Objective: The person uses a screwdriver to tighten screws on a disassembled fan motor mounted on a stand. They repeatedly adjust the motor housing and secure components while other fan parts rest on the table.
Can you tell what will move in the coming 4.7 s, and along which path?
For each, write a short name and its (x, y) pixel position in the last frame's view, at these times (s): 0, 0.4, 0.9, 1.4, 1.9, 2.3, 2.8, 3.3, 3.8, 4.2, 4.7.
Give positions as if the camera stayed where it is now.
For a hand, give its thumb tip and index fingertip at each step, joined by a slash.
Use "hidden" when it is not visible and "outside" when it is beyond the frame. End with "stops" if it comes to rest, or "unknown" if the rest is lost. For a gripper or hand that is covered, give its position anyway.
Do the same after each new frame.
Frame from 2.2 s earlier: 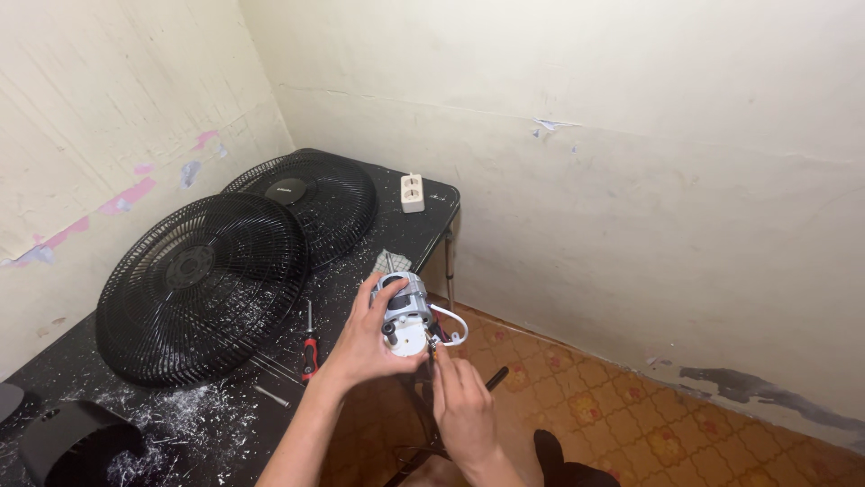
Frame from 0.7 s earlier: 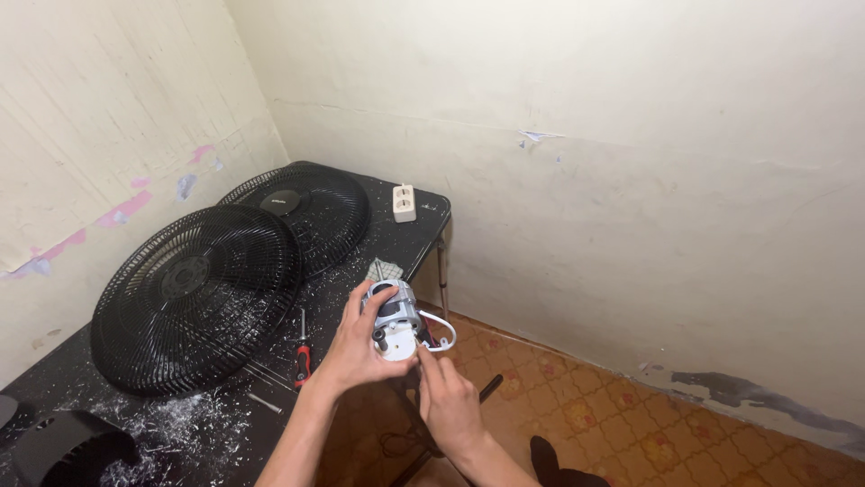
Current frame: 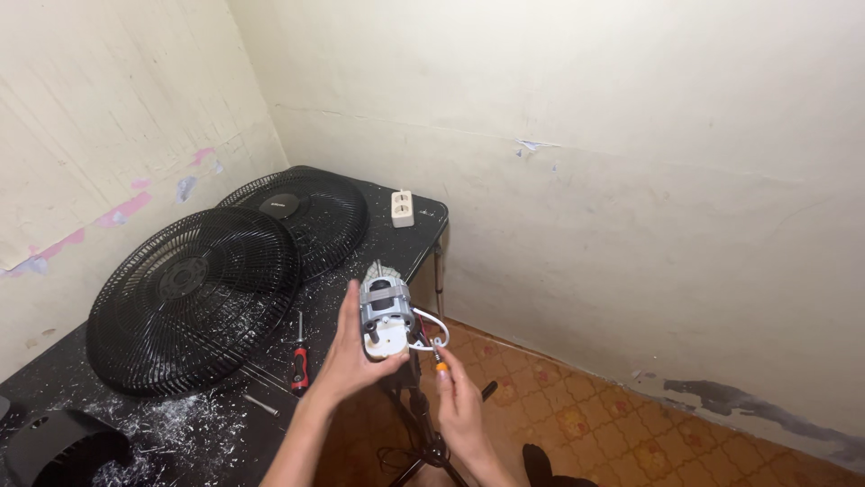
fan motor on black stand: (385, 313) (391, 315) (422, 293) (433, 288) (426, 292) (410, 304) (404, 318) stops
red and orange screwdriver: (442, 368) (463, 362) (481, 365) (490, 377) (495, 385) (497, 382) (404, 395) (229, 456) (221, 458) (229, 458) (238, 457)
left hand: (406, 359)/(352, 279) (423, 369)/(409, 345) (443, 337)/(420, 319) (463, 330)/(426, 319) (450, 333)/(431, 328) (448, 348)/(417, 346) (338, 399)/(339, 394) outside outside outside outside
right hand: (442, 373)/(440, 347) (463, 368)/(459, 346) (479, 371)/(476, 352) (489, 383)/(487, 366) (495, 392)/(491, 372) (498, 386)/(490, 365) (405, 405)/(407, 383) (232, 462)/(216, 446) (224, 470)/(215, 448) outside/(184, 466) outside

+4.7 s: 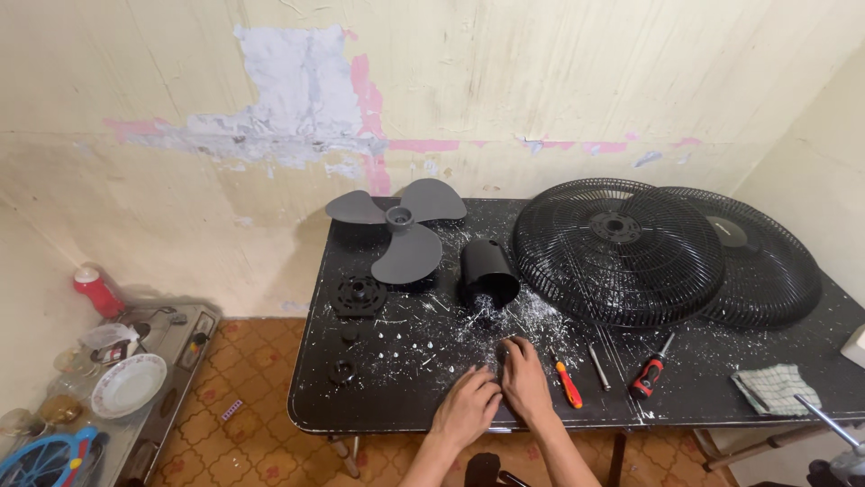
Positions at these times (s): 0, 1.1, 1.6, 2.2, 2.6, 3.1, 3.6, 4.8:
fan motor on black stand: (849, 473) (849, 473) (849, 473) (849, 473) (849, 473) (849, 473) (849, 473) outside
small screw: hidden (448, 371) (515, 359) (637, 412) (700, 471) hidden hidden hidden
left hand: (499, 394)/(497, 384) (444, 347)/(451, 335) (476, 336)/(529, 325) (590, 364)/(666, 375) (653, 401)/(738, 419) (699, 446)/(791, 476) outside outside
right hand: (509, 358)/(506, 339) (507, 362)/(507, 346) (565, 362)/(560, 352) (642, 425)/(646, 406) outside/(722, 473) outside outside outside

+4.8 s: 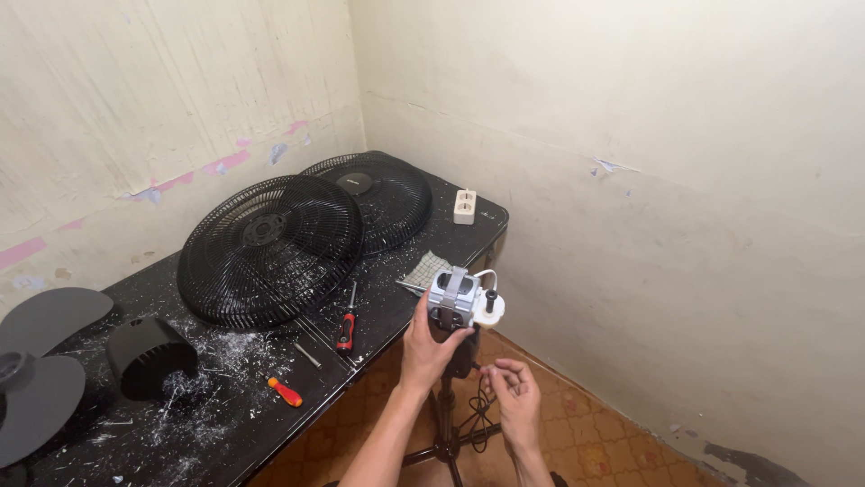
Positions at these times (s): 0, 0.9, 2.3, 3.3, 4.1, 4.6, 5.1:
red and orange screwdriver: (284, 391) (284, 391) (284, 391) (284, 391) (285, 382) (434, 377) (446, 358)
left hand: (471, 331)/(428, 284) (465, 330)/(430, 294) (463, 335)/(415, 298) (383, 351)/(386, 364) (284, 370)/(288, 377) (434, 348)/(461, 358) (431, 331)/(459, 323)
right hand: (493, 370)/(495, 361) (488, 333)/(490, 329) (484, 335)/(485, 325) (485, 343)/(483, 324) (484, 348)/(479, 327) stops

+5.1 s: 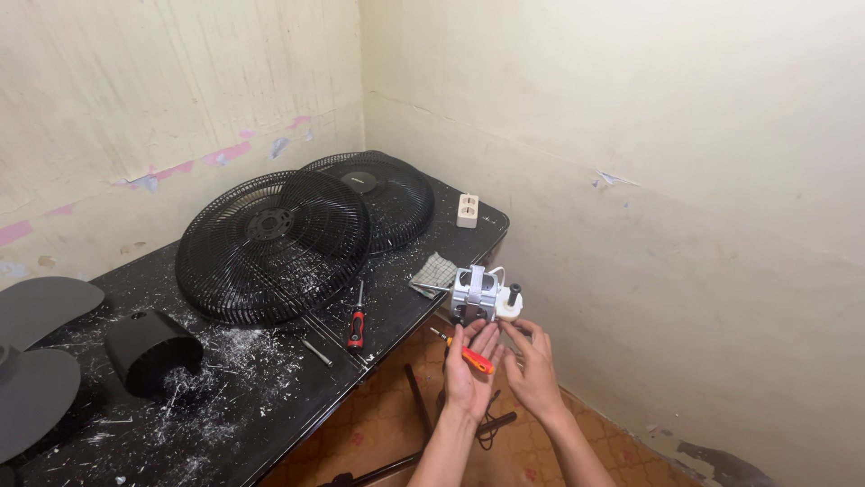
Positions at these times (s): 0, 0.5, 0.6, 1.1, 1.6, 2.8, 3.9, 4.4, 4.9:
red and orange screwdriver: (470, 356) (470, 357) (470, 355) (522, 341) (535, 332) (535, 327) (534, 326) (528, 321) (530, 319)
left hand: (455, 329)/(482, 322) (455, 326)/(482, 319) (456, 327)/(480, 318) (431, 330)/(468, 328) (436, 332)/(469, 329) (442, 332)/(470, 330) (489, 322)/(490, 318) (496, 322)/(492, 319) (505, 319)/(504, 319)
right hand: (509, 352)/(504, 324) (489, 364)/(482, 341) (483, 368)/(478, 344) (530, 353)/(523, 335) (545, 343)/(539, 328) (549, 338)/(539, 323) (548, 334)/(537, 321) (555, 320)/(537, 321) (547, 334)/(549, 310)

